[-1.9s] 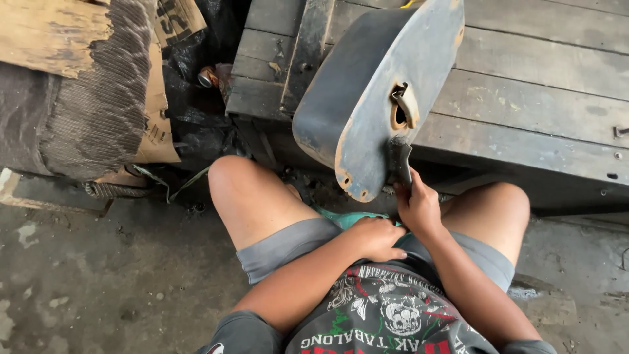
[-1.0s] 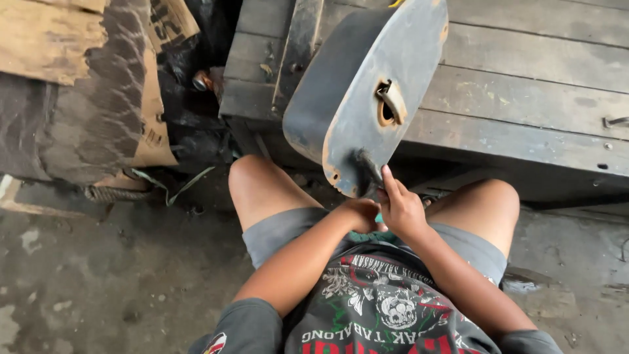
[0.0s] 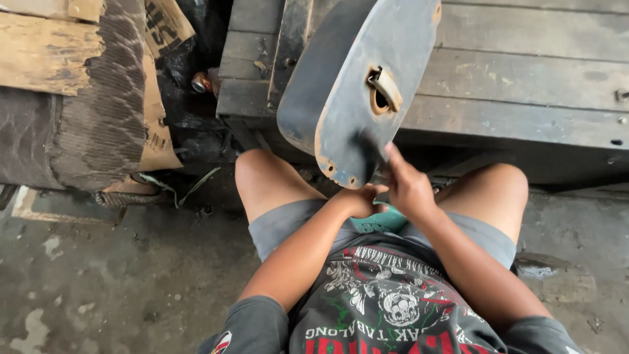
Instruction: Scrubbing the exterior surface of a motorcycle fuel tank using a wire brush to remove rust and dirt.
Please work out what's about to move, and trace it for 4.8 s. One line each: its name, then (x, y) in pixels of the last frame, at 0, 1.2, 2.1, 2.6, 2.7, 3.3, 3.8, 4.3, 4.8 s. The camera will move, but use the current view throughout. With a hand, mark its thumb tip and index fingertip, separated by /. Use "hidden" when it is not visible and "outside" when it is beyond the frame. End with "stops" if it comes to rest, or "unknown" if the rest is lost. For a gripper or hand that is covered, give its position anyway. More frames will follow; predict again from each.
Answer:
wire brush: (374, 148) (377, 158) (387, 151) (375, 161) (381, 155) (384, 155) (378, 160) (386, 156) (381, 161)
left hand: (388, 204)/(386, 191) (392, 209)/(388, 190) (391, 211)/(386, 195) (395, 208)/(377, 210) (392, 208)/(385, 194) (392, 209)/(384, 195) (393, 209)/(375, 208) (394, 212)/(384, 197) (394, 208)/(380, 203)
right hand: (389, 174)/(388, 147) (388, 181)/(386, 156) (393, 176)/(392, 151) (384, 183)/(382, 159) stops

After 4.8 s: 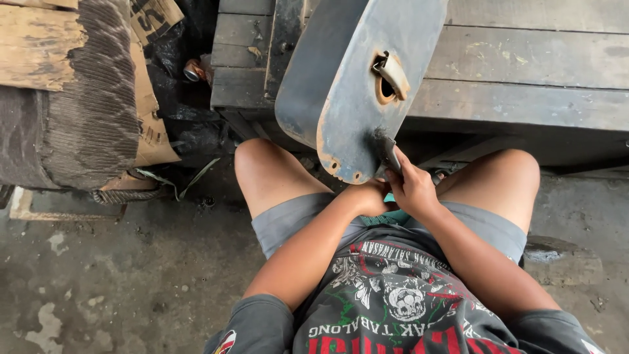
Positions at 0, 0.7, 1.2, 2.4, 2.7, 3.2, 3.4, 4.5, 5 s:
wire brush: (387, 151) (380, 157) (384, 157) (402, 141) (401, 141) (402, 140) (402, 140) (397, 145) (397, 144)
left hand: (401, 200)/(386, 195) (398, 202)/(378, 203) (396, 201)/(380, 202) (397, 201)/(387, 196) (397, 200)/(380, 206) (399, 201)/(380, 208) (398, 202)/(379, 208) (394, 200)/(379, 203) (402, 203)/(393, 187)

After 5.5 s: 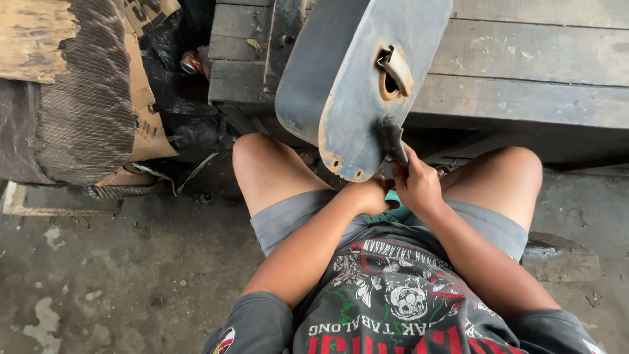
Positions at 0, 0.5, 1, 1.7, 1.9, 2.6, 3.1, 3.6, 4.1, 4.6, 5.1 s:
wire brush: (394, 141) (405, 132) (409, 129) (398, 142) (405, 138) (399, 142) (404, 139) (408, 135) (406, 137) (405, 138) (411, 133)
left hand: (399, 200)/(393, 186) (403, 199)/(395, 187) (395, 201)/(377, 206) (400, 199)/(385, 199) (401, 200)/(383, 204) (398, 198)/(391, 188) (401, 198)/(384, 204) (400, 199)/(381, 208) stops
right hand: (396, 164)/(398, 143) (404, 157)/(406, 136) (405, 157)/(409, 137) (398, 164)/(401, 144) (401, 161)/(403, 142) (398, 163)/(400, 142) (400, 162)/(403, 146) stops

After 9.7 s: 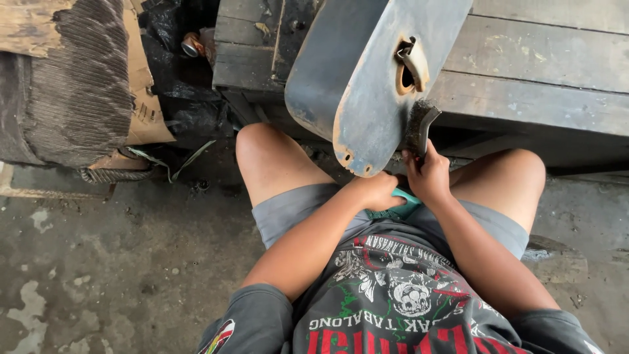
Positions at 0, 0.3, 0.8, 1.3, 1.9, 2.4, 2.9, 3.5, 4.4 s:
left hand: (403, 197)/(386, 200) (403, 198)/(386, 199) (405, 197)/(390, 194) (407, 198)/(394, 190) (407, 197)/(394, 188) (406, 199)/(395, 188) (407, 198)/(396, 186) (404, 197)/(385, 199) (407, 198)/(386, 202)

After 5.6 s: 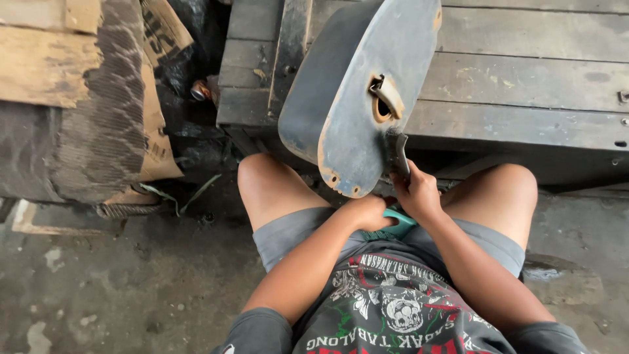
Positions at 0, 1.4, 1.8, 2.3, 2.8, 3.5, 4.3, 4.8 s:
left hand: (399, 216)/(379, 223) (388, 214)/(383, 197) stops

